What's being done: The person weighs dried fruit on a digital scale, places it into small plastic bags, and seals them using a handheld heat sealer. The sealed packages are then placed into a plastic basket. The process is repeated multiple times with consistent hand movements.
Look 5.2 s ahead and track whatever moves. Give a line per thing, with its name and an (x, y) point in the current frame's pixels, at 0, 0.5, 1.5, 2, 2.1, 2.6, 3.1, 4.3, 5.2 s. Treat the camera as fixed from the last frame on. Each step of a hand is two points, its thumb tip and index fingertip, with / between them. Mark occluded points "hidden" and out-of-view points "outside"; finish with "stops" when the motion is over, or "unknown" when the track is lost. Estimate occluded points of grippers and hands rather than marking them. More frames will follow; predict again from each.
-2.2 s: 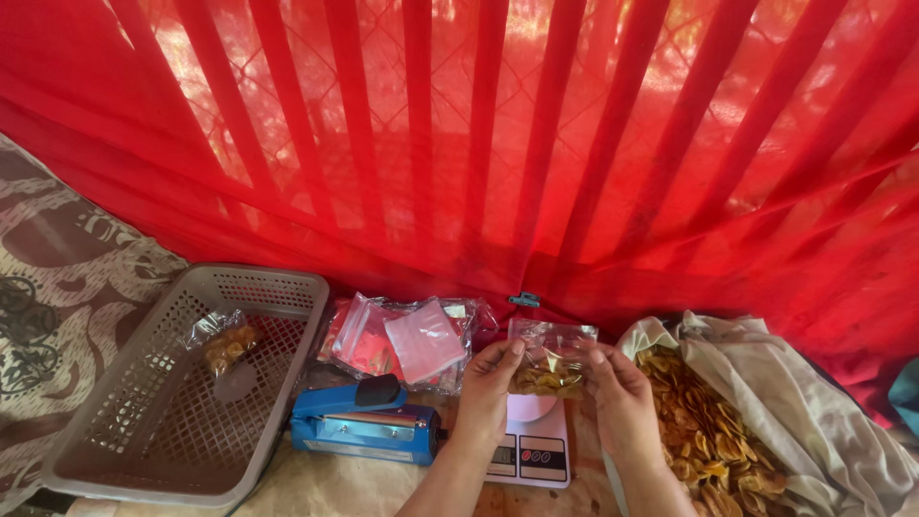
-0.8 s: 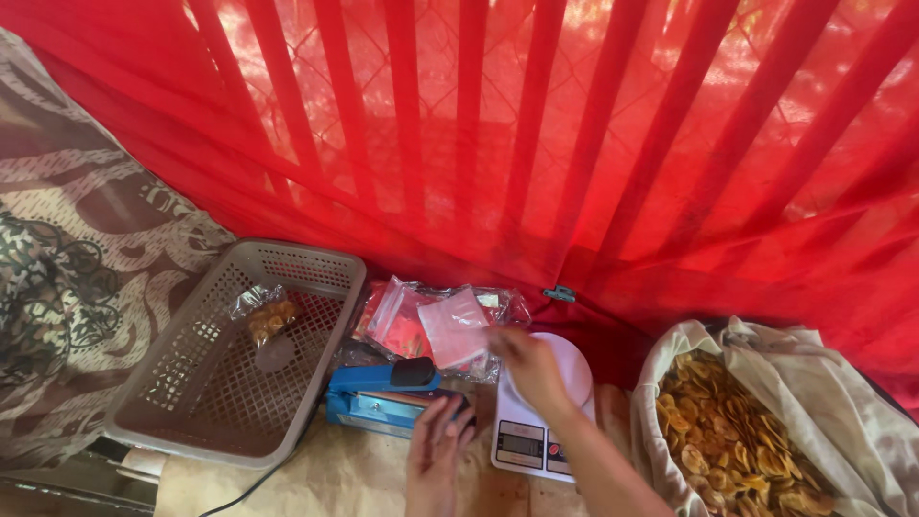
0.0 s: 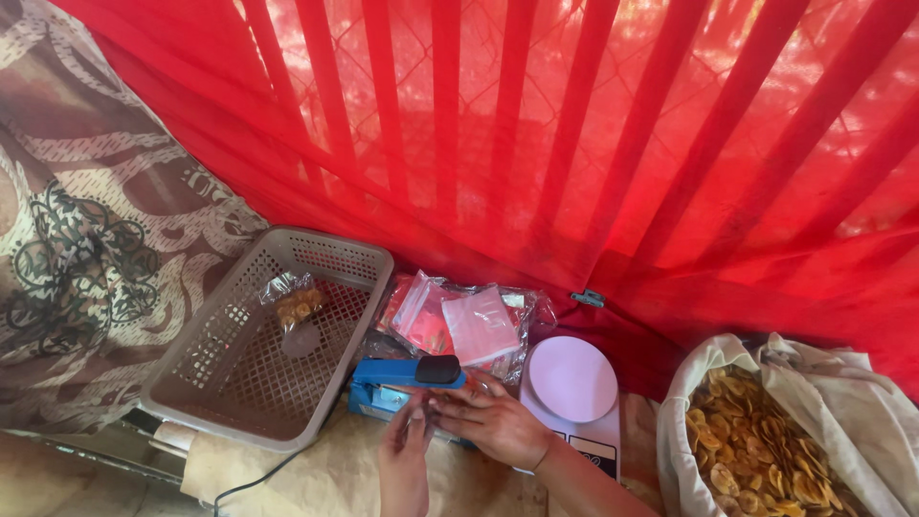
clear packet of dried fruit: (428, 406) (424, 416) (418, 422) stops
blue heat sealer: (402, 391) (402, 391) (402, 391) (402, 391) (402, 391) (406, 394) (405, 400) (380, 400) (380, 387)
left hand: (416, 412)/(422, 393) (436, 418)/(421, 397) (438, 425)/(394, 403) (439, 427)/(395, 403) (440, 426)/(395, 402) (442, 425)/(390, 400) (443, 426)/(389, 400) (439, 426)/(383, 395) (439, 421)/(414, 403)
right hand: (469, 428)/(437, 419) (448, 414)/(424, 385) (427, 416)/(396, 388) (431, 407)/(402, 386) (435, 405)/(408, 386) (461, 423)/(434, 395) (468, 429)/(440, 401) (462, 411)/(445, 386) (459, 409)/(446, 386)

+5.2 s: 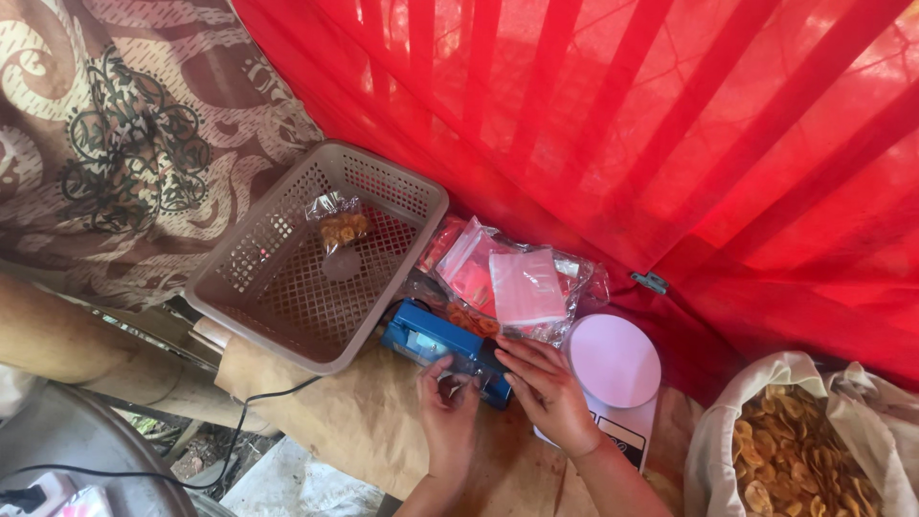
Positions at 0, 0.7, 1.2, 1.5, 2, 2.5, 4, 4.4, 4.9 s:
clear packet of dried fruit: (457, 381) (455, 379) (456, 376) (454, 379) (455, 381) (462, 386) (591, 395) (640, 414) (632, 411)
left hand: (477, 384)/(454, 360) (477, 384)/(433, 348) (478, 378)/(434, 345) (476, 377)/(422, 343) (475, 375)/(420, 343) (460, 373)/(467, 380) (587, 379)/(589, 391) (625, 380)/(605, 338) (634, 414)/(637, 393)
right hand: (507, 379)/(497, 353) (505, 377)/(494, 344) (497, 370)/(485, 338) (502, 383)/(491, 352) (503, 386)/(494, 356) (502, 382)/(498, 359) (587, 420)/(593, 353) (654, 424)/(640, 394) (641, 417)/(624, 401)

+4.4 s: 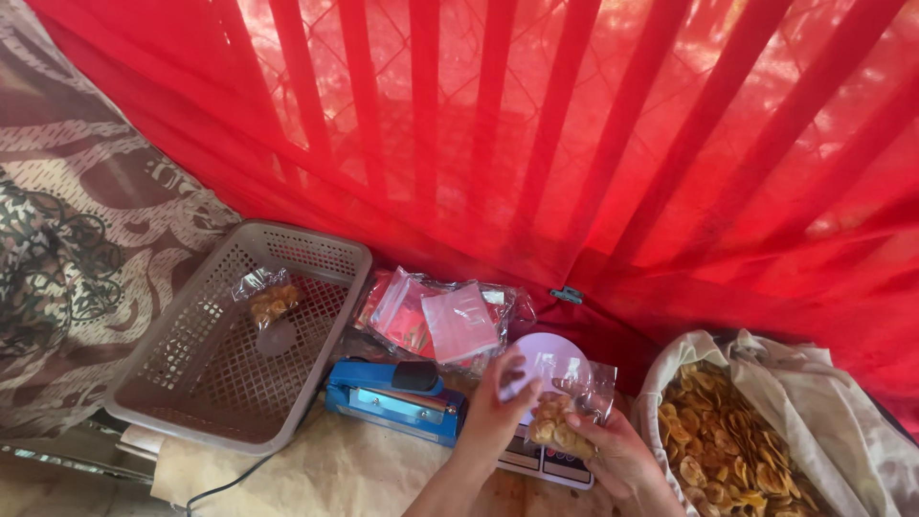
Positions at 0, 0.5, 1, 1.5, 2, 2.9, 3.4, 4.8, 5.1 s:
clear packet of dried fruit: (569, 411) (557, 409) (482, 347) (381, 350) (283, 352) stops
small clear plastic bag: hidden hidden hidden (460, 322) (458, 318) (539, 347) (563, 331) (694, 381) (696, 382)
left hand: (537, 382)/(517, 348) (549, 410)/(551, 391) (465, 333)/(480, 332) (322, 275)/(293, 249) (484, 382)/(479, 363) (532, 362)/(530, 336) (541, 329)/(542, 331) (678, 375)/(693, 366) (683, 382)/(694, 368)
right hand: (575, 417)/(561, 392) (565, 413)/(549, 402) (578, 414)/(561, 381) (504, 390)/(488, 371) (496, 348)/(485, 336) (562, 337)/(553, 325) (609, 331)/(620, 318) (749, 387)/(753, 381) (720, 376)/(711, 376)

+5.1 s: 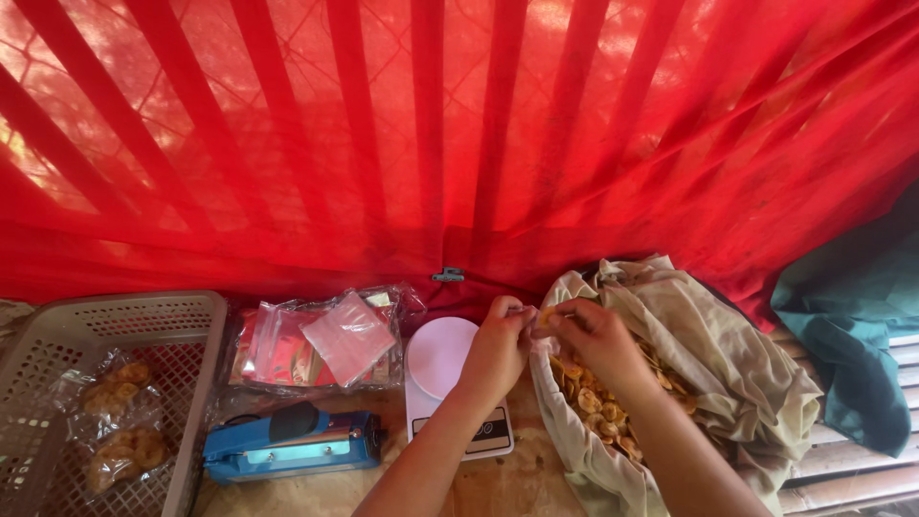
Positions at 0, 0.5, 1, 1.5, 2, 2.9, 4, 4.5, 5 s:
small clear plastic bag: (534, 333) (537, 328) (527, 322) (528, 343) (524, 337) (515, 340) (515, 343) (510, 347) (505, 349)
left hand: (530, 333)/(534, 317) (530, 336)/(536, 327) (516, 323)/(524, 300) (514, 333)/(521, 329) (518, 337)/(527, 333) (504, 333)/(512, 318) (496, 342)/(505, 322) (501, 348)/(510, 332) (489, 347)/(494, 327)
right hand: (554, 318)/(549, 319) (552, 325)/(548, 313) (567, 318)/(570, 309) (571, 316)/(571, 313) (536, 333)/(531, 326) (524, 339)/(523, 330) (573, 365)/(574, 359) (526, 345)/(519, 331) (592, 388)/(593, 373)

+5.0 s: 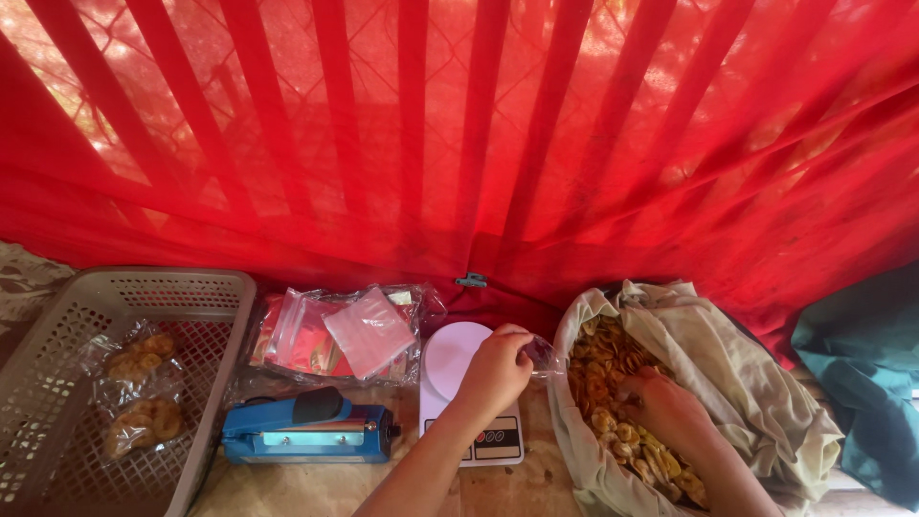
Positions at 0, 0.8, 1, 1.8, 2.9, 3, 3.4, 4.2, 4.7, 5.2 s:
left hand: (524, 356)/(531, 336) (536, 368)/(546, 353) (530, 361)/(538, 343) (525, 364)/(531, 348) (523, 358)/(528, 345) (521, 359)/(527, 346) (508, 354)/(513, 334) (535, 364)/(544, 351) (552, 361)/(553, 351) (546, 366)/(555, 344)
right hand: (622, 409)/(623, 394) (598, 364)/(595, 352) (625, 404)/(626, 386) (572, 342)/(568, 334) (554, 353)/(551, 350) (548, 354)/(546, 349) (574, 345)/(571, 337) (585, 348)/(569, 340) (569, 352)/(555, 337) (574, 349)/(560, 334)

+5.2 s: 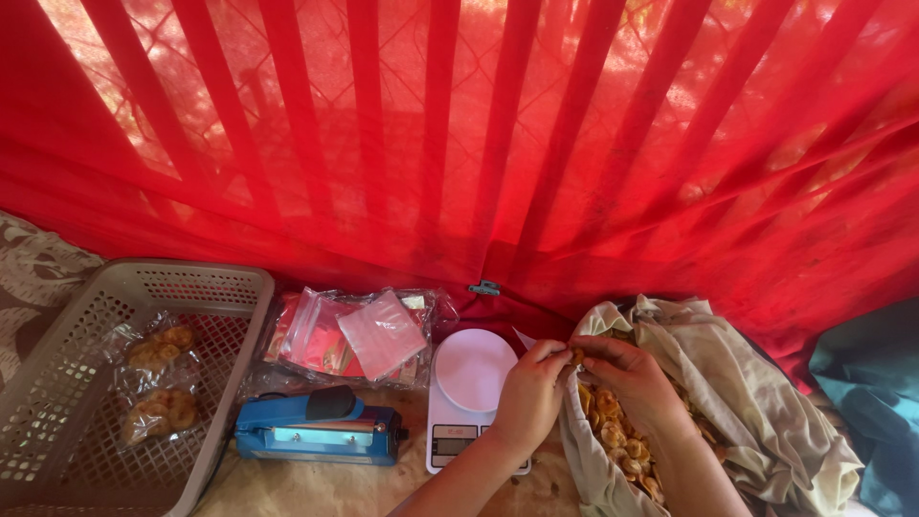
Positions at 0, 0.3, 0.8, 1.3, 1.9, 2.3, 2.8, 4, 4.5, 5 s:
small clear plastic bag: (569, 366) (569, 367) (567, 359) (546, 359) (549, 367) (539, 359) (529, 349) (525, 367) (533, 348) (545, 359)
dried fruit slices: (579, 355) (579, 354) (582, 350) (548, 331) hidden hidden hidden hidden hidden hidden
left hand: (562, 374)/(572, 353) (561, 378)/(576, 355) (573, 360)/(573, 350) (543, 336)/(547, 334) (544, 346)/(549, 338) (523, 350)/(534, 333) (509, 343)/(518, 323) (506, 347)/(516, 332) (512, 344)/(521, 327) (526, 356)/(534, 338)
right hand: (591, 359)/(577, 343) (587, 362)/(575, 346) (592, 360)/(583, 343) (559, 358)/(555, 336) (561, 350)/(560, 335) (555, 356)/(554, 336) (540, 450)/(538, 440) (542, 357)/(529, 340) (596, 351)/(584, 344) (605, 348)/(606, 344)

